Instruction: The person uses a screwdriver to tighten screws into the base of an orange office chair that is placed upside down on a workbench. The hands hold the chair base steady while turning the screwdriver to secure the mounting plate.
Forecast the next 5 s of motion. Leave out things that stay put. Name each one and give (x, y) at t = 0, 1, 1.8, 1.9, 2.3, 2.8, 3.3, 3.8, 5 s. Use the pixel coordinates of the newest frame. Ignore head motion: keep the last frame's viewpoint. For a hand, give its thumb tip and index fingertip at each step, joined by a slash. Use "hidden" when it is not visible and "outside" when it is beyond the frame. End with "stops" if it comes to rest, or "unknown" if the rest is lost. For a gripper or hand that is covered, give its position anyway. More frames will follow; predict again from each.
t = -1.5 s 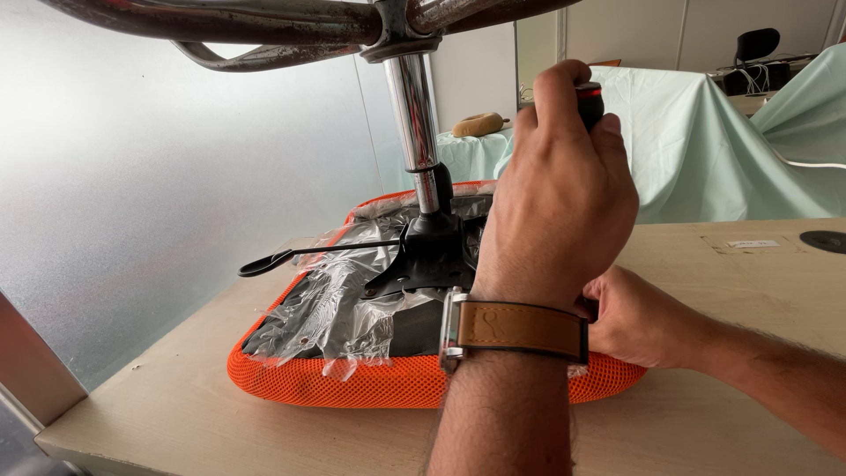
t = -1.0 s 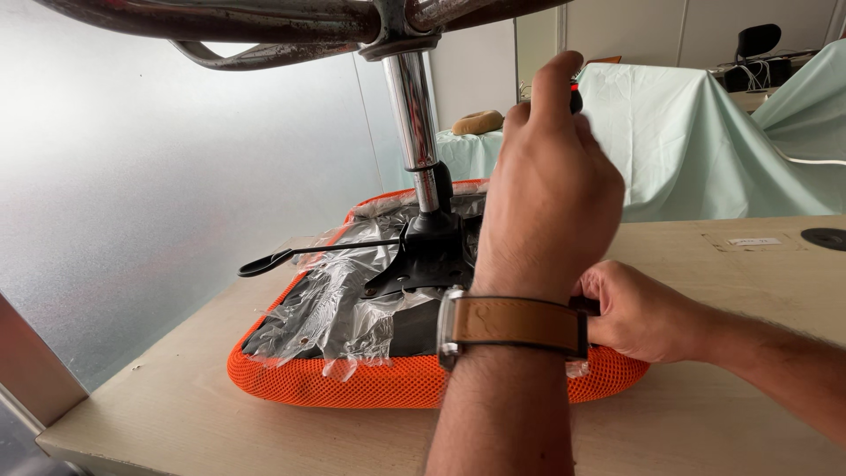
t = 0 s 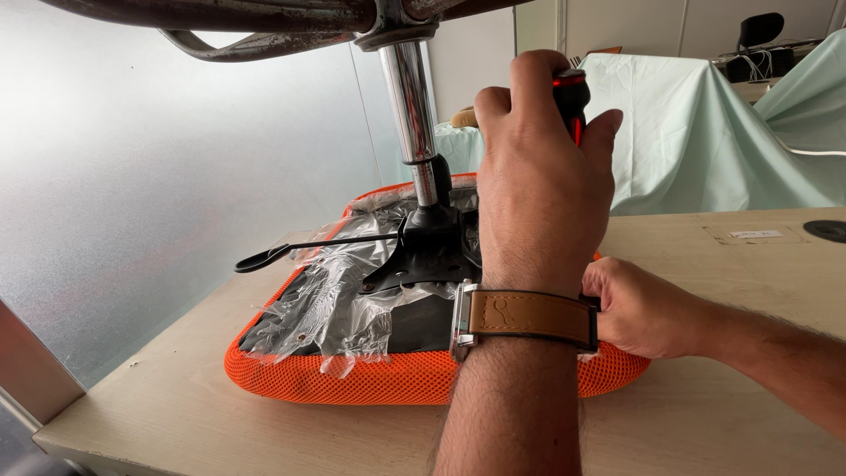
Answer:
black and red screwdriver: (572, 106) (554, 106) (545, 98) (549, 104) (534, 138) (519, 88) (545, 130) (567, 121) (547, 98)
left hand: (612, 116)/(554, 69) (608, 80)/(576, 104) (571, 87)/(556, 119) (574, 116)/(558, 139) (580, 119)/(522, 125) (561, 61)/(526, 76) (592, 120)/(542, 114) (622, 113)/(571, 89) (559, 121)/(501, 51)
right hand: (551, 331)/(558, 343) (541, 330)/(551, 325) (540, 334)/(542, 311) (543, 330)/(556, 316) (543, 340)/(537, 324) (545, 324)/(543, 308) (543, 321)/(533, 313) (551, 329)/(543, 311) (558, 333)/(541, 320)

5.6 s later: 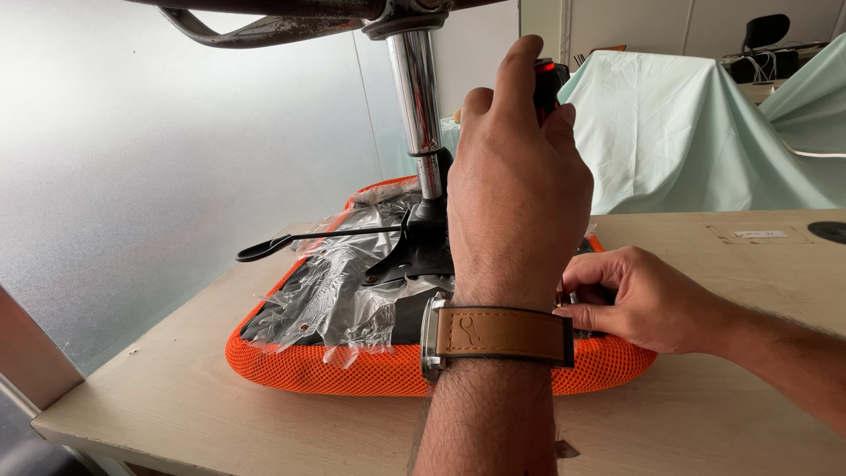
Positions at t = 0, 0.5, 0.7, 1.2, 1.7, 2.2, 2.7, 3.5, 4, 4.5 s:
black and red screwdriver: (546, 90) (551, 93) (542, 92) (554, 90) (556, 91) (479, 67) (464, 79) (471, 88) stops
small metal screw: hidden (573, 312) (570, 308) (570, 306) (573, 307) (607, 308) (588, 304) (556, 304) stops
left hand: (561, 111)/(525, 40) (553, 120)/(535, 56) (546, 120)/(528, 55) (562, 118)/(538, 50) (569, 118)/(543, 53) (503, 77)/(453, 17) (490, 85)/(448, 40) (496, 92)/(461, 51) stops
right hand: (557, 318)/(544, 311) (564, 332)/(576, 320) (570, 326)/(566, 318) (564, 325)/(554, 319) (571, 328)/(555, 322) (615, 319)/(600, 306) (594, 321)/(587, 315) (558, 311)/(545, 300) (558, 304)/(545, 298) (555, 310)/(539, 300)

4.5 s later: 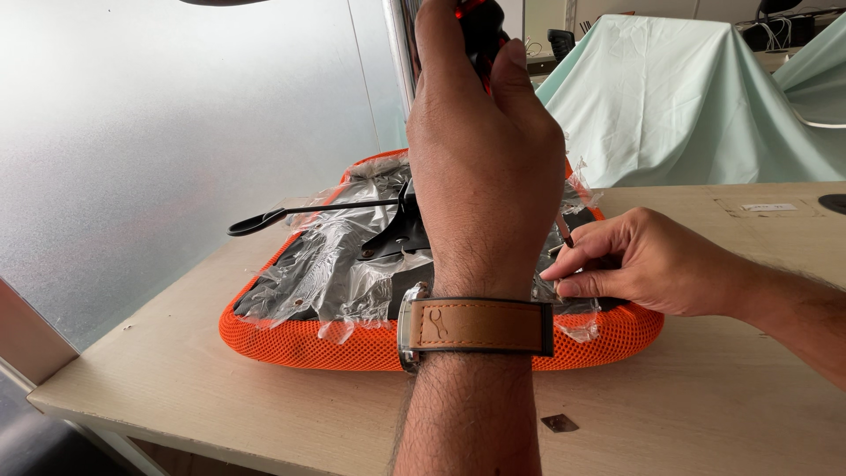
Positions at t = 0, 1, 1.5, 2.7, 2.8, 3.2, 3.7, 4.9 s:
black and red screwdriver: (481, 40) (527, 59) (562, 36) (601, 41) (577, 49) (589, 34) (564, 41) (586, 66)
left hand: (510, 48)/outside (541, 81)/outside (582, 58)/(544, 1) (628, 66)/outside (591, 84)/outside (582, 69)/outside (607, 27)/outside (584, 69)/(551, 59)
right hand: (559, 289)/(542, 279) (559, 298)/(548, 286) (559, 300)/(537, 284) (556, 304)/(560, 310) (561, 304)/(557, 307) (558, 307)/(552, 304) (561, 292)/(561, 302) (557, 298)/(548, 296)

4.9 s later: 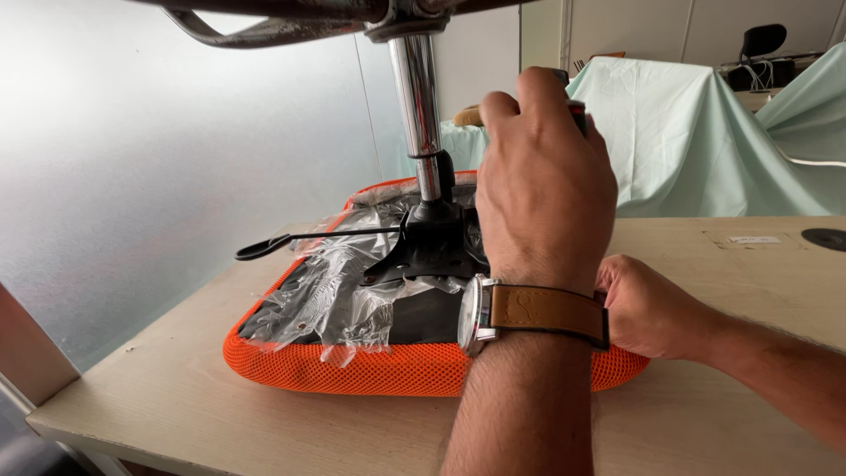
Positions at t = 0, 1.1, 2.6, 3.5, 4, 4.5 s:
black and red screwdriver: (578, 119) (521, 98) (542, 113) (562, 107) (577, 106) (577, 90)
left hand: (576, 122)/(546, 111) (564, 102)/(506, 80) (573, 116)/(531, 67) (584, 123)/(544, 67) (602, 135)/(564, 69) (584, 106)/(561, 50)

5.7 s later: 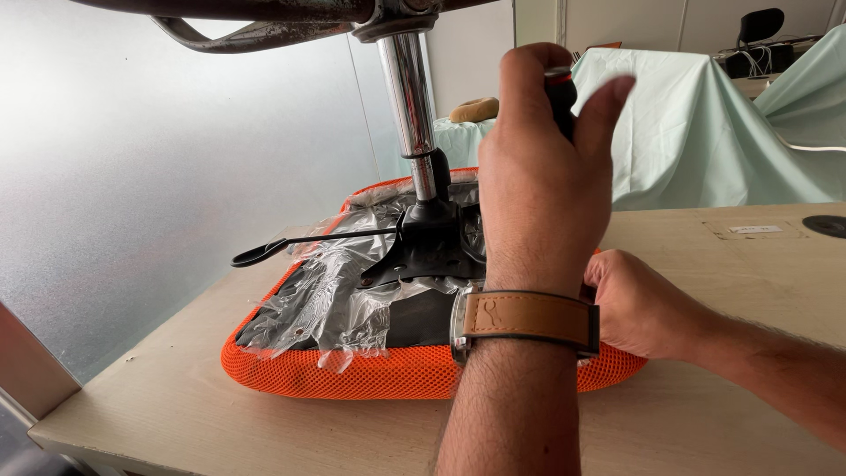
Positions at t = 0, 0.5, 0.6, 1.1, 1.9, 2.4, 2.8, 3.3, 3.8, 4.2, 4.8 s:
black and red screwdriver: (560, 102) (543, 107) (543, 104) (527, 110) (497, 109) (514, 109) (512, 93) (504, 109) (534, 129) (489, 125) (491, 97)
left hand: (623, 84)/(562, 68) (605, 87)/(521, 93) (619, 82)/(533, 80) (552, 89)/(548, 125) (524, 84)/(522, 96) (540, 97)/(537, 118) (542, 80)/(541, 96) (530, 95)/(526, 101) (578, 132)/(514, 118) (525, 101)/(487, 102) (521, 89)/(492, 80)
right hand: (539, 329)/(552, 327) (557, 331)/(547, 326) (553, 333)/(536, 330) (544, 322)/(549, 306) (546, 319)/(530, 299) (552, 330)/(533, 316) (553, 332)/(543, 318) (553, 327)/(540, 315) (549, 334)/(551, 323) (545, 345)/(529, 332) (555, 314)/(536, 306)

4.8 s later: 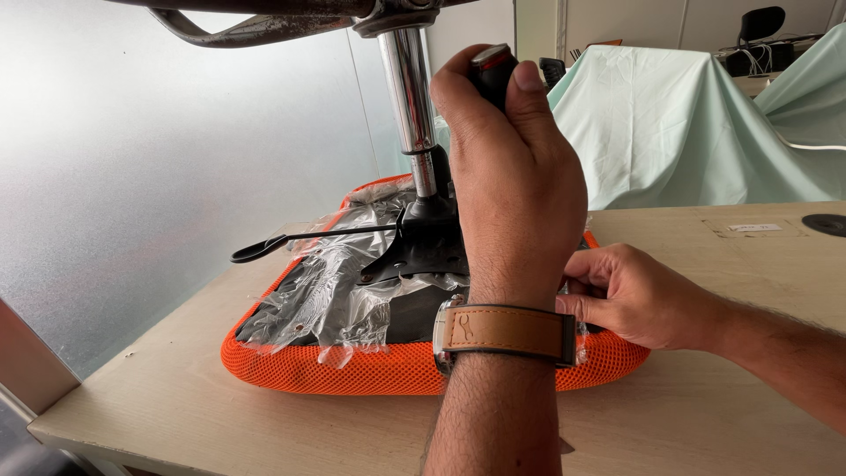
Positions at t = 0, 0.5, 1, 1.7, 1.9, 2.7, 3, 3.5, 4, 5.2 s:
black and red screwdriver: (492, 79) (495, 91) (519, 86) (475, 92) (489, 94) (506, 92) (511, 95) (551, 82) (509, 103) (556, 87)
left hand: (523, 71)/(492, 62) (528, 78)/(492, 70) (549, 88)/(518, 81) (504, 82)/(474, 69) (520, 86)/(489, 73) (537, 81)/(507, 67) (535, 98)/(489, 30) (580, 73)/(546, 36) (555, 76)/(522, 80) (590, 98)/(536, 32)
right hand: (554, 305)/(534, 297) (553, 310)/(536, 293) (557, 319)/(548, 305) (553, 315)/(538, 302) (552, 312)/(536, 293) (553, 314)/(540, 299) (556, 320)/(543, 307) (554, 328)/(545, 317) (555, 322)/(535, 305) (552, 306)/(542, 306)

